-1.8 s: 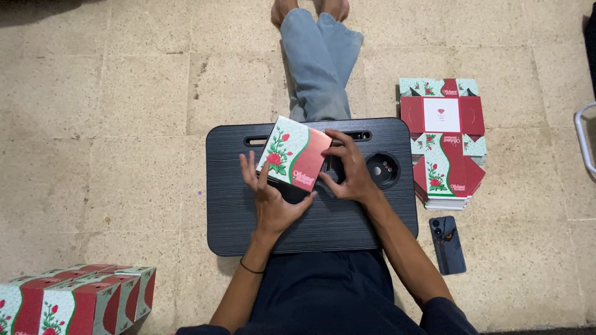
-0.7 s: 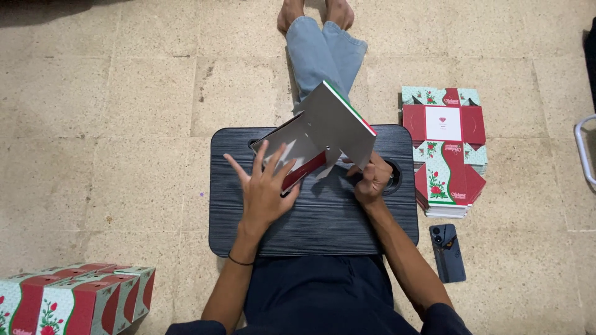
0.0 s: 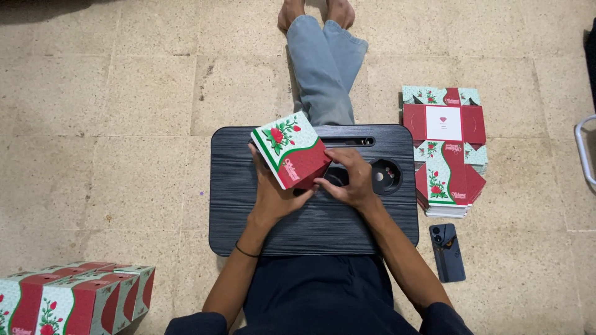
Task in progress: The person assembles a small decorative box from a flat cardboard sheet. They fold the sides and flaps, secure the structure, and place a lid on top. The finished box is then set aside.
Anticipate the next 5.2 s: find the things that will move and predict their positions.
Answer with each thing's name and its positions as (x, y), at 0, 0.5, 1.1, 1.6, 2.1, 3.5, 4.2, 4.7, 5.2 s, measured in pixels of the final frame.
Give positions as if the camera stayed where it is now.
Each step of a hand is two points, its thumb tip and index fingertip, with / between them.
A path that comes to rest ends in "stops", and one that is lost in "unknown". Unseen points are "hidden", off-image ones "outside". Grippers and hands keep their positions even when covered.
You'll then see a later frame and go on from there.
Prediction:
red and green floral cardboard box: (291, 154) (299, 153) (319, 142) (318, 142) (317, 132) (318, 134) (322, 131) (320, 136) (324, 136)
left hand: (318, 187)/(291, 144) (320, 180)/(314, 171) (318, 182)/(321, 180) (317, 178)/(320, 175) (315, 170)/(315, 167) (298, 167)/(306, 165) (305, 171)/(309, 168) (311, 183)/(309, 170) (294, 181)/(291, 183)
right hand: (313, 179)/(327, 151) (309, 182)/(328, 157) (342, 152)/(350, 133) (345, 144)/(337, 131) (351, 167)/(351, 159) (324, 167)/(331, 167) (328, 164)/(325, 166) (322, 168)/(316, 169) (321, 166)/(317, 165)

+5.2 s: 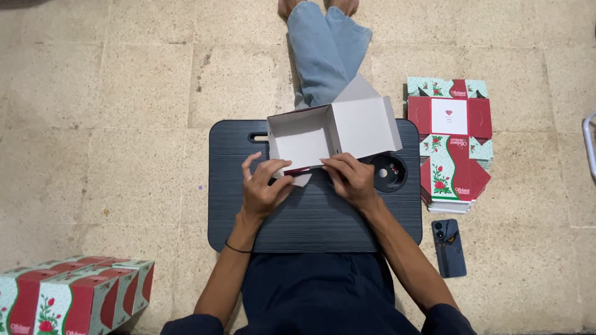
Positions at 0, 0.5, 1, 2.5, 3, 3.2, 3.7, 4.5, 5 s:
red and green floral cardboard box: (328, 132) (323, 136) (328, 137) (323, 142) (322, 145) (325, 142) (319, 143) (334, 166) (339, 183)
left hand: (296, 178)/(293, 180) (293, 178)/(290, 173) (292, 176)/(293, 175) (289, 189)/(287, 158) (286, 194)/(294, 163) (259, 170)/(266, 139) (282, 119)/(289, 110) (310, 156)/(301, 118) (308, 171)/(314, 147)
right hand: (324, 163)/(320, 162) (324, 167)/(320, 170) (325, 170)/(322, 174) (346, 163)/(351, 149) (369, 145)/(369, 133) (376, 135)/(367, 129) (348, 143)/(350, 121) (355, 147)/(364, 131) (361, 190)/(365, 146)

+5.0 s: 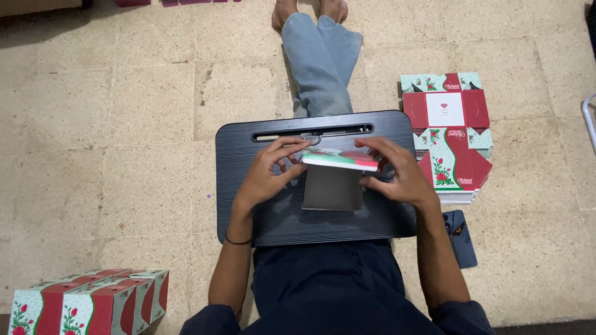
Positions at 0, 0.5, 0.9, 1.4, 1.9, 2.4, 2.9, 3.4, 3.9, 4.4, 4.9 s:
left hand: (305, 166)/(309, 143) (310, 177)/(313, 152) (315, 166)/(310, 144) (318, 167)/(317, 144) (317, 178)/(318, 147) (316, 186)/(318, 152) (316, 186)/(320, 157) (313, 186)/(321, 155) (314, 184)/(320, 154) (314, 186)/(320, 154) (309, 194)/(320, 159)
right hand: (357, 181)/(357, 139) (369, 178)/(363, 154) (372, 160)/(364, 138) (370, 164)/(366, 140) (370, 168)/(364, 144) (370, 171)/(364, 145) (369, 177)/(365, 150) (371, 178)/(364, 151) (369, 182)/(363, 154) (368, 183)/(362, 156) (365, 189)/(359, 162)

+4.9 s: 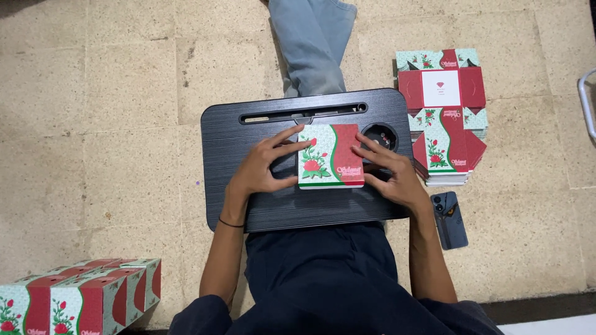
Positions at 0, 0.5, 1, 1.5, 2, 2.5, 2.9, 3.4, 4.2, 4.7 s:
red and green floral cardboard box: (330, 156) (327, 160) (328, 156) (334, 179) (331, 205) (332, 201) (324, 191) (325, 200) (322, 205) (321, 205)
left hand: (301, 182)/(312, 145) (306, 179)/(311, 148) (307, 189)/(298, 138) (312, 230)/(296, 154) (317, 236)/(317, 198) (315, 224)/(317, 200) (316, 219)/(321, 187) (310, 220)/(305, 181) (316, 238)/(306, 177) (304, 208)/(299, 177)
right hand: (358, 175)/(352, 147) (350, 177)/(348, 152) (340, 184)/(360, 137) (370, 168)/(351, 152) (355, 177)/(336, 177) (357, 176)/(339, 178) (352, 169)/(336, 166) (343, 190)/(333, 181) (334, 187)/(328, 183) (323, 235)/(327, 177)

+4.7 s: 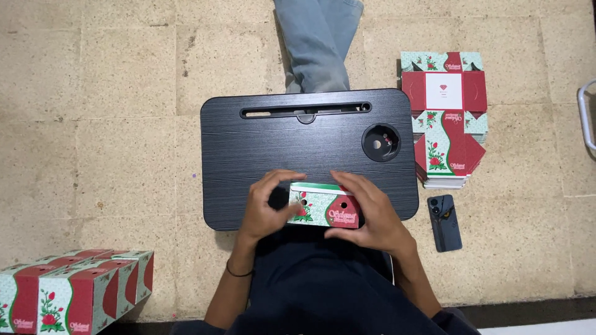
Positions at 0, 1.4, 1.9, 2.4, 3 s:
red and green floral cardboard box: (324, 205) (279, 162) (123, 197) outside outside
left hand: (307, 207)/(303, 176) (307, 212)/(284, 132) (152, 232)/(100, 179) (38, 325)/outside outside
right hand: (324, 235)/(332, 177) (356, 170)/(361, 155) (357, 169)/(358, 160) (348, 170)/(348, 162) (349, 172)/(351, 165)

